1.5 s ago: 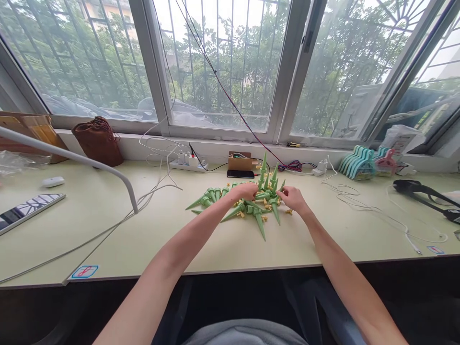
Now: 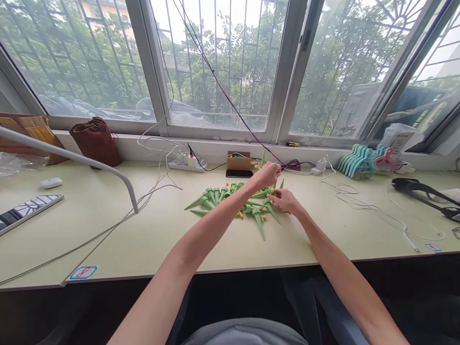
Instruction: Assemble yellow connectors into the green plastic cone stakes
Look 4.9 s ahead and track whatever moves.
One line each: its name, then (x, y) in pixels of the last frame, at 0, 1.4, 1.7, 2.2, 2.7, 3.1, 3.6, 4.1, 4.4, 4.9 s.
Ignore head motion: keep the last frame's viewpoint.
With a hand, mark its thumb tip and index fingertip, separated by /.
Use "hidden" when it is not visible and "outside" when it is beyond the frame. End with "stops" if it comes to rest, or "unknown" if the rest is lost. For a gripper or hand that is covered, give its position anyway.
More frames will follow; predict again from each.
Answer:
green plastic cone stake: (272, 212) (275, 216) (265, 210) (264, 208) (261, 204) (264, 203) stops
left hand: (277, 173)/(279, 177) (254, 199)/(255, 199) (252, 202)/(256, 205) (251, 210)/(256, 205) (260, 201)/(254, 199) (260, 211)/(260, 215) (258, 208)/(257, 214) (260, 209)/(259, 216) stops
right hand: (268, 195)/(276, 200) (272, 213)/(279, 214) (272, 210)/(278, 212) (269, 206)/(275, 210) (268, 203)/(274, 209) (265, 204)/(273, 213) (273, 201)/(276, 209) (286, 206)/(288, 202) (289, 209)/(288, 210) (281, 216)/(281, 216)

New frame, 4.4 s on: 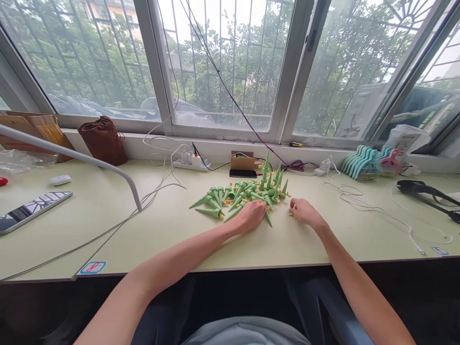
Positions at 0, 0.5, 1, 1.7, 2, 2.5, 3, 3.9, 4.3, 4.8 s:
yellow plastic connector: (291, 213) (285, 216) (251, 196) hidden hidden hidden hidden hidden hidden hidden
left hand: (265, 209)/(263, 215) (265, 210)/(263, 216) (244, 183)/(244, 189) (249, 190)/(254, 184) (248, 190)/(249, 185) (243, 192)/(243, 190) (246, 179)/(239, 188) (239, 174)/(234, 189) (237, 179)/(232, 191) (217, 184)/(214, 192)
right hand: (292, 209)/(291, 210) (285, 216)/(284, 216) (251, 197)/(251, 199) (247, 197)/(248, 191) (248, 197)/(251, 195) (250, 196)/(253, 196) (251, 196)/(253, 196) (251, 195)/(253, 196) (251, 196)/(253, 196) (242, 195)/(242, 195)

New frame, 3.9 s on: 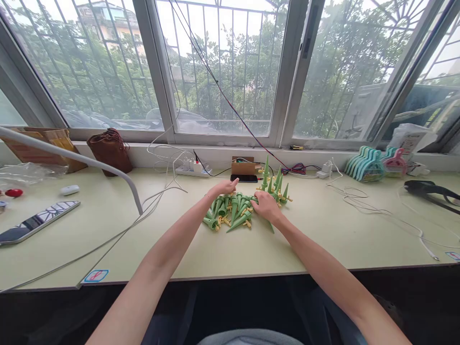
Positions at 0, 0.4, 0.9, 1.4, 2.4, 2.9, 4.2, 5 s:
green plastic cone stake: (239, 222) (239, 222) (239, 222) (239, 222) (245, 217) (250, 193) (265, 181) hidden
large green plastic cone stake: (210, 222) (207, 224) (207, 222) (210, 227) (213, 232) stops
left hand: (240, 179)/(236, 194) (238, 184)/(234, 196) (218, 190)/(215, 198) (217, 187)/(218, 193) (245, 224)/(238, 222) (240, 202)/(234, 205) (260, 200)/(263, 197) (247, 202)/(253, 196)
right hand: (252, 200)/(255, 201) (252, 200)/(255, 201) (243, 200)/(243, 200) (247, 205)/(243, 202) (250, 205)/(246, 202) (257, 187)/(254, 184) (268, 187)/(265, 189) (256, 198)/(252, 194)

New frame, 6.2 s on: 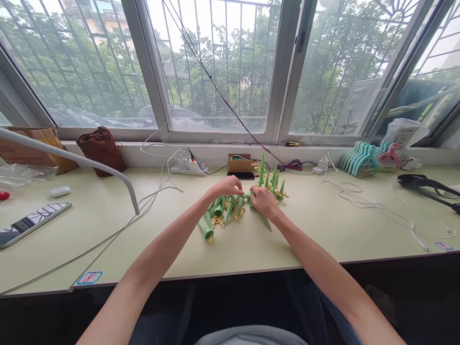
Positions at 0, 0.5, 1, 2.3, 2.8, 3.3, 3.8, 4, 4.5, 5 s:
large green plastic cone stake: (205, 227) (205, 227) (207, 227) (214, 218) (220, 215) (225, 212) (216, 217) (216, 217) (216, 217) hidden
left hand: (243, 194)/(241, 194) (230, 196)/(228, 193) (206, 234)/(213, 198) (222, 227)/(216, 192) (230, 224)/(224, 193) (236, 221)/(229, 193) (221, 204)/(224, 208) (217, 210)/(220, 213) (222, 204)/(225, 204) (233, 195)/(230, 198)
right hand: (252, 195)/(250, 193) (241, 199)/(239, 198) (233, 202)/(229, 198) (255, 187)/(252, 181) (254, 189)/(253, 186) (250, 193)/(248, 189) (239, 200)/(239, 204) (236, 207)/(237, 211) (239, 202)/(237, 201) (236, 216)/(239, 217)

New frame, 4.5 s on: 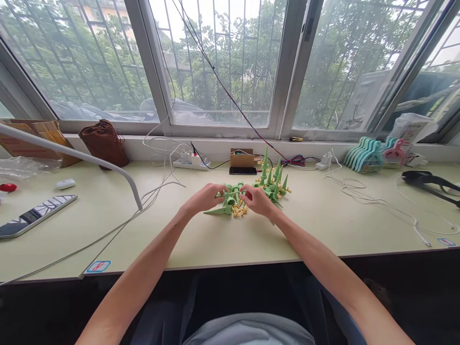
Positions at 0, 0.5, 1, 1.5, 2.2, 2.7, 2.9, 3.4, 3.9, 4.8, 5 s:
small green plastic cone stake: (226, 193) (231, 185) (234, 189) (234, 190) (231, 187) (231, 187) (228, 185) (229, 186) (230, 186) stops
yellow plastic connector: hidden hidden (239, 203) (238, 202) (243, 197) (244, 195) (245, 191) stops
left hand: (225, 198)/(227, 198) (236, 189)/(232, 192) (239, 193)/(234, 198) (240, 194)/(235, 197) (241, 191)/(235, 192) (243, 195)/(238, 194) (240, 190)/(236, 191) (241, 191)/(237, 194) (243, 191)/(238, 195) stops
right hand: (242, 196)/(240, 195) (239, 210)/(242, 211) (238, 213)/(242, 211) (237, 211)/(242, 211) (244, 202)/(246, 201) (244, 199)/(246, 198) (246, 194)/(246, 194) (247, 185)/(247, 187) stops

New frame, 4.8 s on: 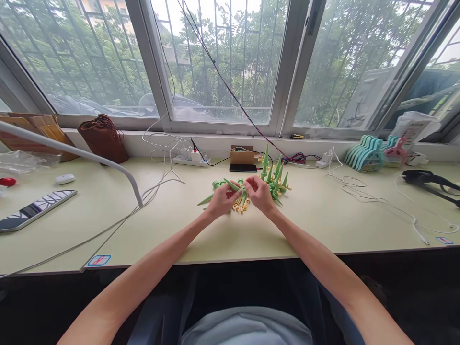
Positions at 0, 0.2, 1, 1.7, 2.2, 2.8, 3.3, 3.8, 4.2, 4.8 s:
small green plastic cone stake: (232, 185) (232, 185) (232, 186) (232, 187) (236, 191) (239, 193) (239, 193) (239, 193) (236, 189) (230, 183)
right hand: (245, 182)/(246, 185) (244, 183)/(246, 186) (244, 184)/(245, 187) (243, 185)/(245, 189) (244, 186)/(246, 191) (243, 186)/(247, 192) (242, 186)/(250, 193) (243, 186)/(252, 194) (242, 185)/(251, 194) (239, 188)/(240, 187)

